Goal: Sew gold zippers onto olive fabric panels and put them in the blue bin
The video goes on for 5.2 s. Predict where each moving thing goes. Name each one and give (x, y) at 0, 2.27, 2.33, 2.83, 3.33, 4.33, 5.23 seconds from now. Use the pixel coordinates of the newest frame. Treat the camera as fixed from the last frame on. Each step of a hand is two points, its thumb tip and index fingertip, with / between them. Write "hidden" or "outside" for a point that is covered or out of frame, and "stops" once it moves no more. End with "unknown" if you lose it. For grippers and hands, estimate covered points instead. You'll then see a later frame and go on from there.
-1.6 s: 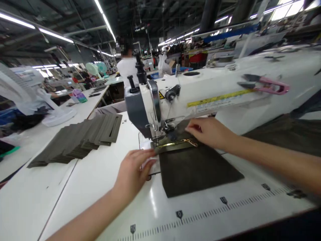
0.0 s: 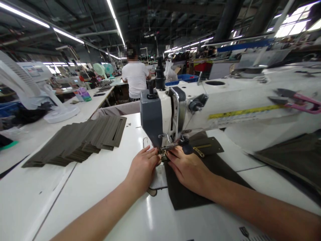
olive fabric panel with gold zipper: (298, 161) (298, 161) (298, 161) outside (283, 189) outside (212, 192)
olive slotted facing strip: hidden (106, 136) (116, 148) (127, 188) stops
left hand: (158, 160)/(163, 161) (129, 150)/(124, 141) (133, 164)/(128, 150) unknown

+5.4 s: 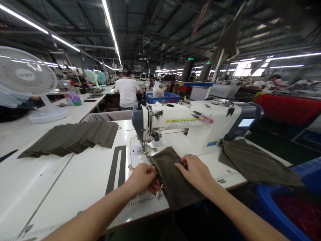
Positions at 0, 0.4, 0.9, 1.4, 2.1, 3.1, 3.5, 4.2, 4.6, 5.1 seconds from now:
olive fabric panel with gold zipper: (177, 177) (175, 170) (174, 170) (173, 175) (175, 177) (168, 173) (169, 174) (172, 177) (173, 168) (177, 166)
olive slotted facing strip: (117, 170) (117, 170) (117, 170) (117, 170) (117, 170) (128, 196) (132, 199) (151, 189) (146, 185) (144, 178)
left hand: (162, 174)/(159, 181) (155, 174)/(154, 180) (163, 199)/(152, 158) (161, 203)/(151, 158) (161, 204)/(151, 158) (122, 215)/(132, 182) (119, 182)/(130, 174) (142, 168)/(150, 165) (142, 169)/(148, 161) (143, 167)/(150, 161)
right hand: (177, 164)/(180, 166) (184, 154)/(185, 158) (178, 150)/(180, 152) (179, 154)/(180, 153) (169, 158)/(168, 146) (156, 170)/(149, 158) (156, 170)/(150, 159) (156, 173)/(148, 162) (150, 170)/(145, 157) (151, 169)/(147, 155)

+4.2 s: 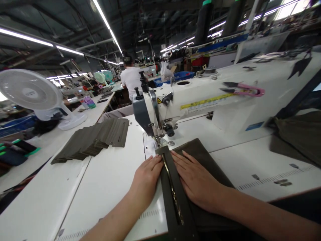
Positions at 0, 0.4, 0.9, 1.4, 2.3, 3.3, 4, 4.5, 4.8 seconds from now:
olive fabric panel with gold zipper: (198, 182) (197, 174) (198, 170) (197, 172) (191, 166) (188, 160) stops
olive slotted facing strip: (173, 191) (164, 188) (159, 181) (159, 184) (171, 177) (171, 172) (170, 171) (171, 174) (171, 174)
left hand: (157, 168)/(167, 164) (158, 169)/(165, 159) (159, 168)/(166, 158) (160, 168)/(165, 161) (161, 159)/(165, 155) (160, 155)/(165, 152) stops
right hand: (176, 174)/(164, 160) (168, 170)/(159, 155) (169, 169)/(161, 153) (169, 169)/(162, 153) (176, 165)/(162, 153) (175, 161)/(161, 149) stops

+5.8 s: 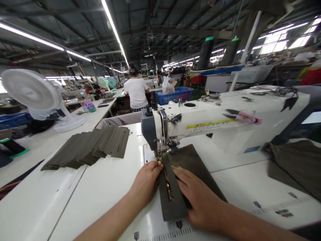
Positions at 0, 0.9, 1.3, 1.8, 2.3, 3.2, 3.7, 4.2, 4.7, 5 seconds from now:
olive fabric panel with gold zipper: (192, 179) (193, 175) (190, 166) (185, 160) (185, 160) (183, 159) (183, 157) (183, 159) (183, 159) (185, 157)
olive slotted facing strip: (170, 184) (170, 178) (168, 171) (166, 163) (164, 162) (164, 160) (166, 158) (165, 161) stops
left hand: (160, 174)/(165, 168) (165, 178)/(167, 175) (164, 173)/(167, 170) (161, 166)/(165, 166) (156, 174)/(163, 165) (163, 181)/(168, 181) (163, 180)/(168, 180) (166, 185)/(168, 185) (163, 187)/(169, 181) (164, 182)/(168, 180)
right hand: (173, 201)/(164, 178) (181, 210)/(170, 207) (178, 196)/(169, 195) (170, 183)/(166, 183) (168, 170)/(167, 168) (167, 156)/(167, 161) (169, 153)/(168, 154) unknown

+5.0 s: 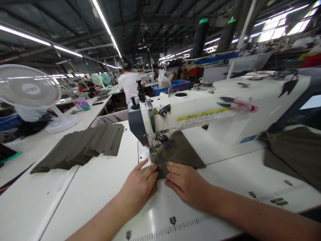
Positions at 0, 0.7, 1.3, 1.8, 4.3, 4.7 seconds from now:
olive fabric panel with gold zipper: (179, 151) (174, 145) (173, 144) (172, 144) (188, 178) (188, 175)
olive slotted facing strip: (159, 159) (157, 152) (156, 154) (155, 154) (177, 154) (172, 152)
left hand: (156, 179)/(161, 176) (153, 163)/(158, 161) (154, 160)/(156, 162) (154, 159)/(155, 162) (214, 205)/(203, 170) (150, 164)/(153, 160)
right hand: (166, 180)/(163, 182) (163, 166)/(163, 169) (161, 158)/(157, 158) (160, 156)/(156, 158) unknown

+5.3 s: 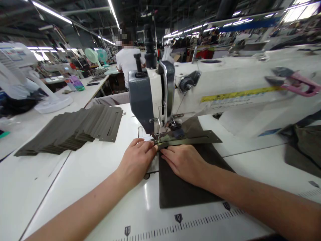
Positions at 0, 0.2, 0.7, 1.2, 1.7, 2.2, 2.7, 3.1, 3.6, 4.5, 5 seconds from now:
olive fabric panel with gold zipper: (193, 169) (193, 170) (192, 170) (190, 167) (190, 165) (188, 165) (190, 164) (188, 163) (160, 191) (164, 208) (181, 214)
olive slotted facing strip: (189, 139) (189, 138) (190, 138) (188, 135) (187, 135) (186, 135) (187, 136) (189, 134) (172, 181) (180, 177) (186, 166)
left hand: (154, 153)/(159, 149) (156, 153)/(158, 150) (158, 151)/(158, 150) (156, 149)/(156, 151) (154, 147)/(156, 149) (153, 147)/(155, 149) (154, 148)/(155, 150) (151, 147)/(155, 148) (153, 181)/(165, 177) (159, 169)/(168, 169) (170, 166)/(170, 162)
right hand: (164, 158)/(162, 157) (167, 153)/(164, 150) (166, 153)/(161, 145) (165, 150)/(160, 146) (164, 143)/(161, 145) (164, 144)/(160, 147) (166, 145)/(159, 147) (167, 144)/(163, 142) (195, 209)/(193, 222) (201, 201)/(208, 222) (209, 173)/(207, 192)

